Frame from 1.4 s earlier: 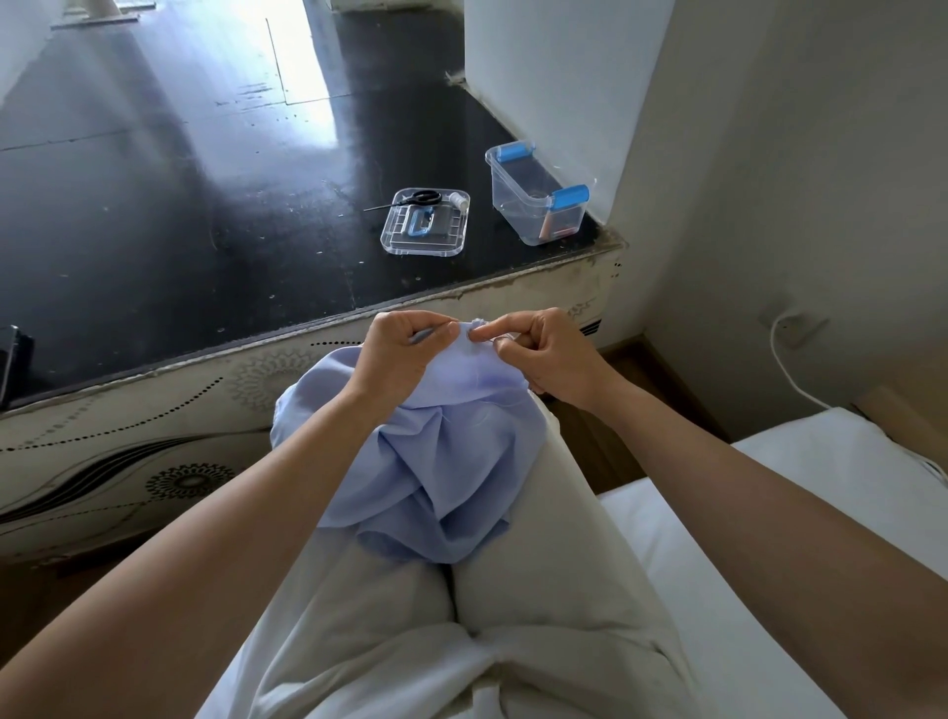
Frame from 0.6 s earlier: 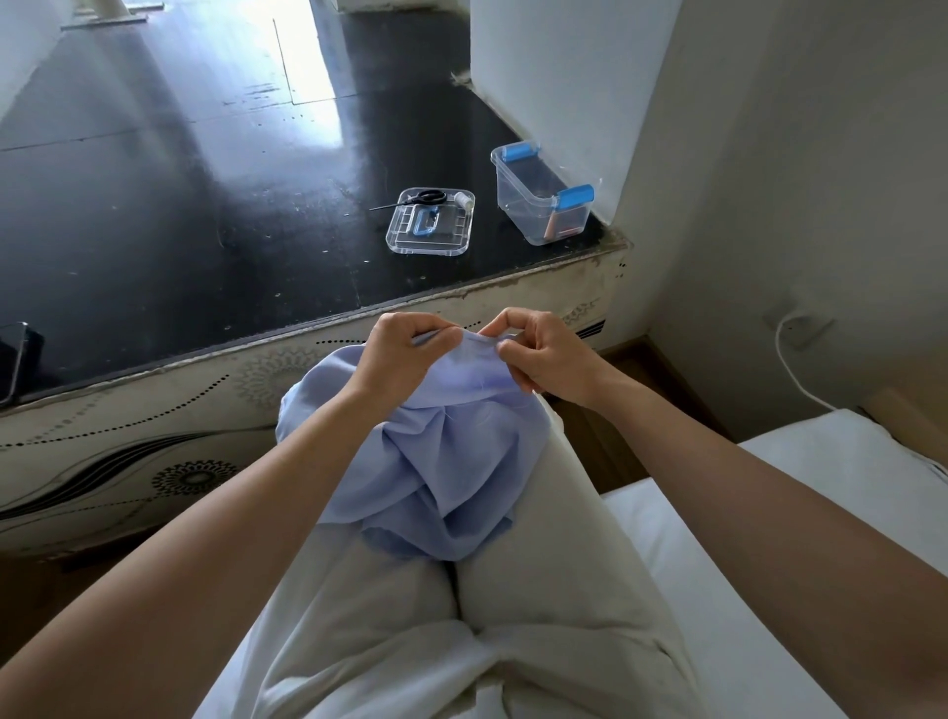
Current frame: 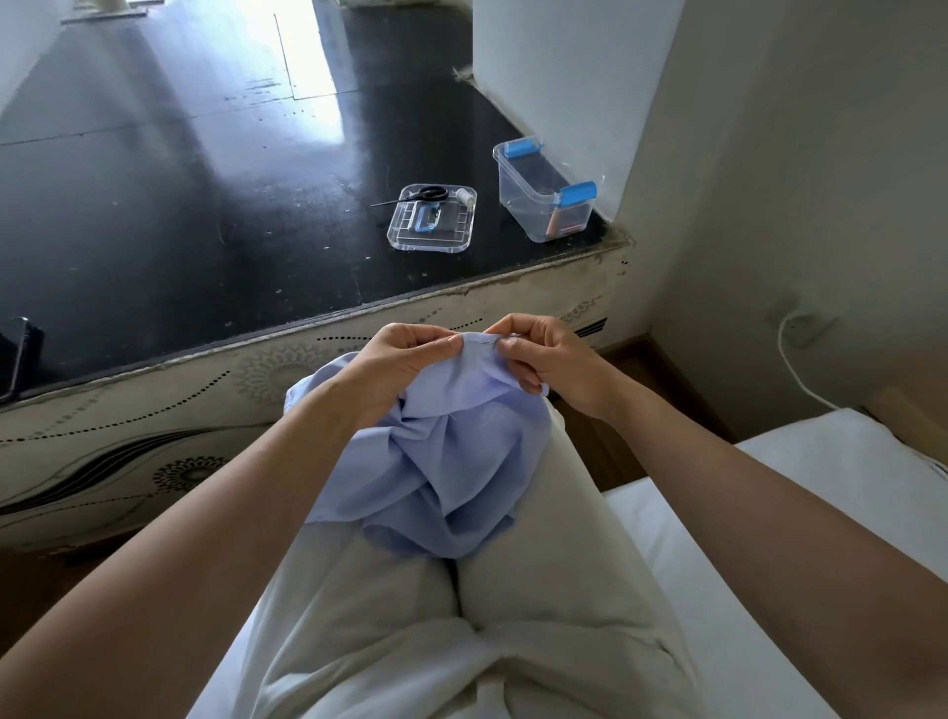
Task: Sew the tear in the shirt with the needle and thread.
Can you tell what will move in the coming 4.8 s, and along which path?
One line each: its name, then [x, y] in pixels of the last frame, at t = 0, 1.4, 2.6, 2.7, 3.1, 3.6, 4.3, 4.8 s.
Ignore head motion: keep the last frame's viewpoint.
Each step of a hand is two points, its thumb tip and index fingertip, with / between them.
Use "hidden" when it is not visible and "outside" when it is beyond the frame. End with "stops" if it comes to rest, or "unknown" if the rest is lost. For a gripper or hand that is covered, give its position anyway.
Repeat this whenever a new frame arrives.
needle with white thread: [490, 336] [473, 326] [463, 329] [457, 330] [454, 358] [465, 349] [485, 416] [460, 324]
left hand: [458, 341]/[467, 351] [479, 326]/[478, 340] [438, 298]/[436, 315] [443, 299]/[438, 319] [451, 304]/[445, 322] [448, 296]/[440, 314] [440, 298]/[434, 314] [452, 299]/[445, 321]
right hand: [497, 338]/[482, 347] [476, 326]/[479, 320] [464, 330]/[471, 330] [455, 329]/[463, 324] [451, 354]/[459, 360] [459, 347]/[482, 363] [487, 437]/[491, 435] [460, 322]/[472, 322]

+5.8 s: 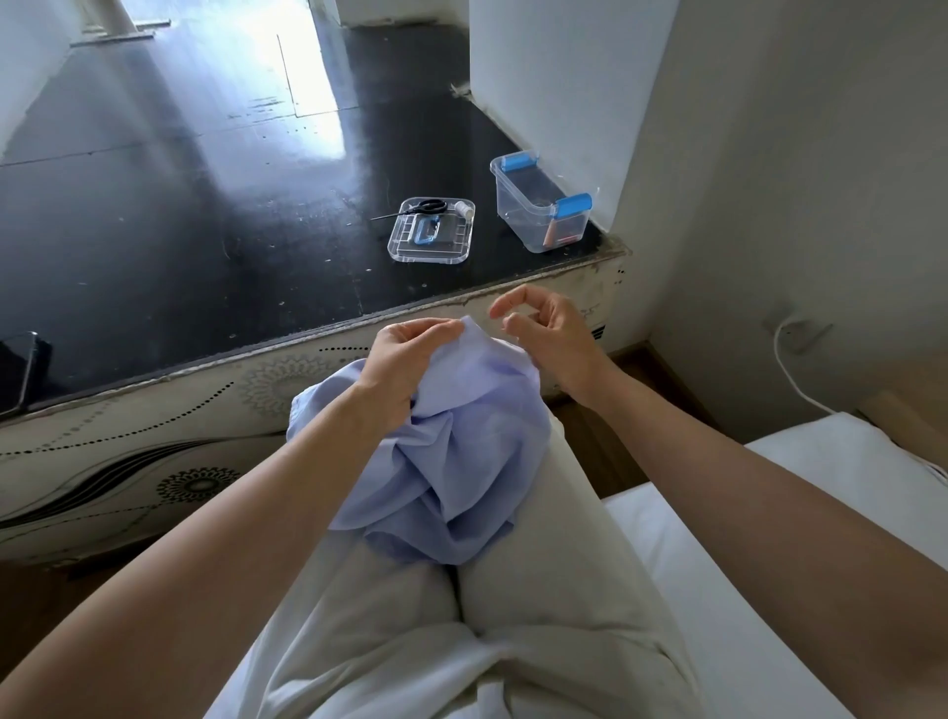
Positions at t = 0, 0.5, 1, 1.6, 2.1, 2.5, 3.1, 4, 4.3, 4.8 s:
needle with white thread: [496, 319] [508, 323] [491, 338] [495, 334] [496, 331] [499, 329] [491, 334] [486, 340] stops
left hand: [465, 324]/[466, 329] [462, 349]/[462, 360] [460, 342]/[464, 346] [460, 334]/[463, 346] [469, 336]/[472, 328] [469, 337]/[478, 329] [471, 333]/[485, 333] [465, 335]/[487, 334] [464, 337]/[473, 338] [462, 343]/[469, 338]
right hand: [501, 314]/[491, 313] [504, 327]/[507, 344] [491, 338]/[488, 343] [496, 333]/[491, 340] [498, 332]/[494, 338] [506, 328]/[499, 326] [509, 334]/[496, 326] [508, 342]/[490, 335] [510, 347]/[491, 339] [499, 358]/[484, 346]

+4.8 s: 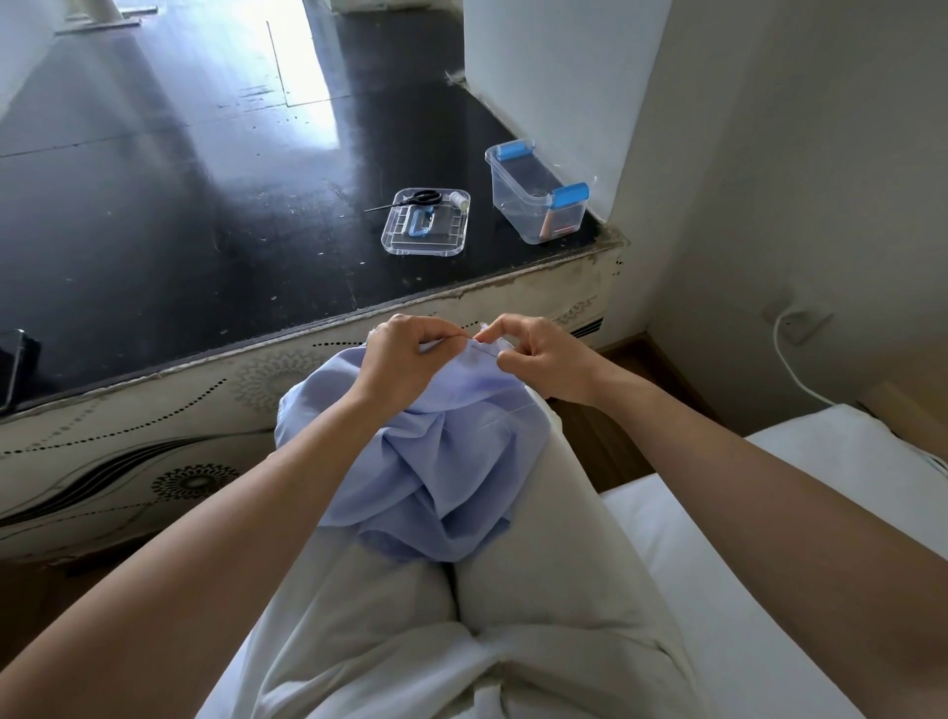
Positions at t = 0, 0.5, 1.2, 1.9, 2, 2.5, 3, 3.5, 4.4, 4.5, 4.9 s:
left hand: [456, 338]/[463, 333] [454, 339]/[461, 338] [463, 345]/[471, 352] [468, 341]/[478, 351] [470, 337]/[478, 348] [473, 336]/[474, 347] [442, 328]/[446, 335] [445, 318]/[443, 329] [450, 322]/[449, 335] [457, 323]/[452, 335] [459, 323]/[450, 341]
right hand: [494, 353]/[478, 341] [499, 345]/[487, 348] [499, 345]/[485, 352] [477, 342]/[477, 334] [476, 337]/[476, 326] [472, 332]/[471, 331] [485, 343]/[481, 346] [477, 343]/[483, 339] [474, 342]/[480, 341] [468, 328]/[477, 325] [463, 324]/[472, 328]

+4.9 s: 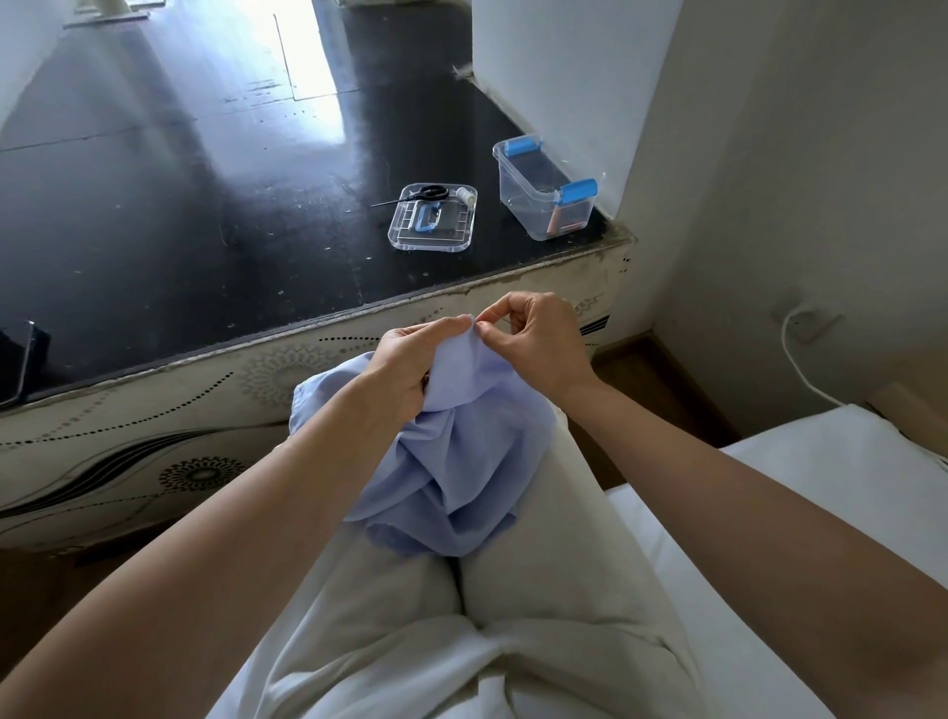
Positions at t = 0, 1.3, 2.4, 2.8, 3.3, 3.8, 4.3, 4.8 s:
needle with white thread: [476, 322] [463, 385] [494, 325] [505, 331] [503, 335] [498, 339] [516, 328] [487, 341]
left hand: [466, 319]/[457, 336] [463, 308]/[450, 332] [479, 331]/[483, 337] [464, 340]/[457, 356] [457, 337]/[460, 339] [466, 342]/[468, 346] [461, 344]/[470, 350] [460, 339]/[471, 342]
right hand: [471, 319]/[480, 323] [464, 380]/[467, 384] [495, 317]/[477, 297] [501, 335]/[503, 346] [499, 335]/[502, 349] [496, 339]/[498, 352] [519, 334]/[507, 316] [506, 339]/[489, 336]

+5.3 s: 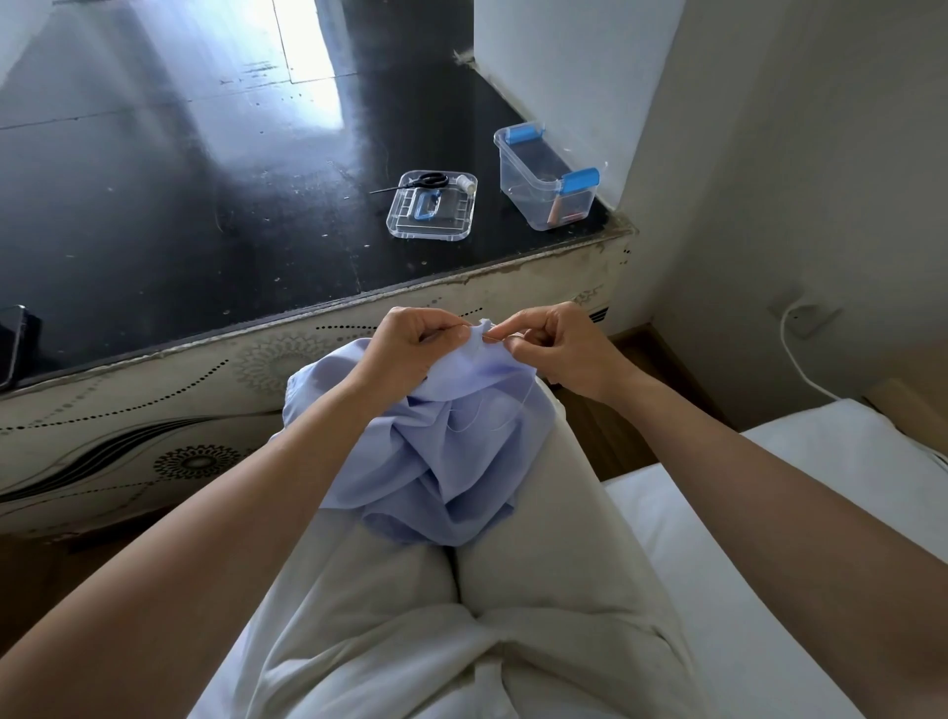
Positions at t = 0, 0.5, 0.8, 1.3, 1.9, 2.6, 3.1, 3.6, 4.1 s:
needle with white thread: [484, 336] [493, 342] [493, 346] [496, 338] [490, 339] [486, 334] [482, 332] [493, 317] [485, 376]
left hand: [460, 332]/[474, 332] [466, 336]/[471, 345] [470, 336]/[474, 341] [464, 338]/[473, 342] [476, 342]/[486, 347] [478, 340]/[483, 352] [486, 333]/[484, 348] [465, 319]/[469, 344] [453, 304]/[455, 307]
right hand: [506, 336]/[487, 333] [501, 349]/[493, 351] [499, 348]/[495, 352] [503, 341]/[497, 348] [495, 340]/[497, 352] [492, 339]/[484, 322] [484, 329]/[486, 327] [492, 311]/[498, 318] [487, 382]/[494, 384]

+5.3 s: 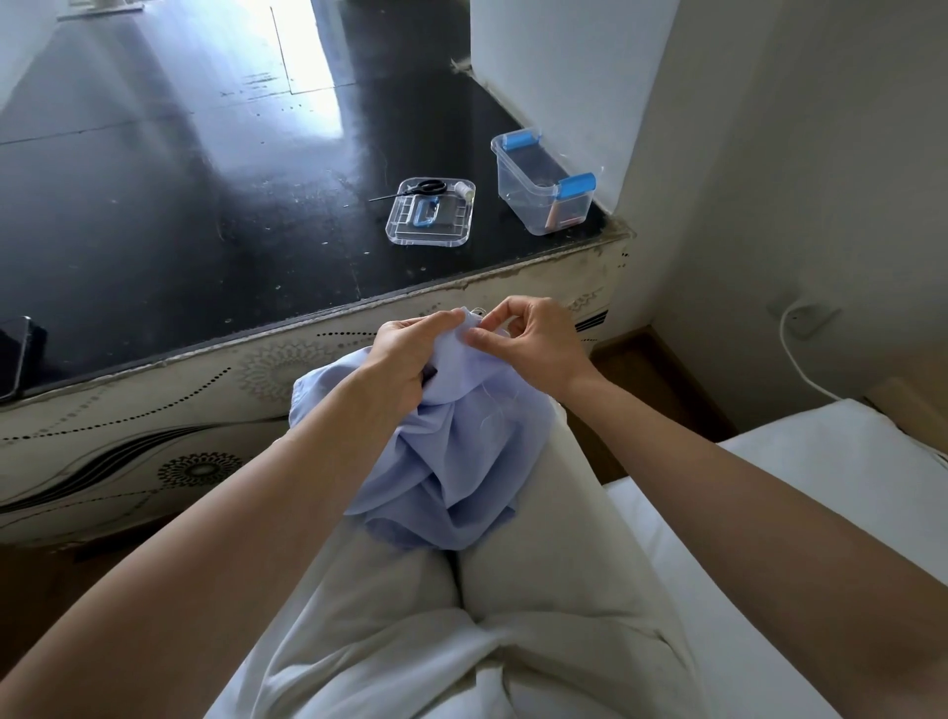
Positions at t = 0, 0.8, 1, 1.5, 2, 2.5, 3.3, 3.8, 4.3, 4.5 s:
needle with white thread: [468, 331] [467, 392] [474, 414] [477, 322] [501, 320] [483, 338] [488, 342] [491, 337] stops
left hand: [466, 316]/[460, 332] [456, 311]/[449, 329] [459, 310]/[452, 329] [475, 315]/[464, 333] [473, 322]/[475, 332] [475, 343]/[482, 338] [456, 350]/[458, 347] [452, 335]/[454, 343] [461, 339]/[464, 343] [466, 343]/[470, 344]
right hand: [462, 330]/[481, 334] [465, 392]/[471, 398] [473, 415]/[473, 416] [467, 322]/[481, 334] [505, 318]/[505, 321] [480, 338]/[483, 350] [486, 343]/[489, 347] [488, 336]/[492, 347] [496, 337]/[500, 347] [496, 339]/[500, 348]

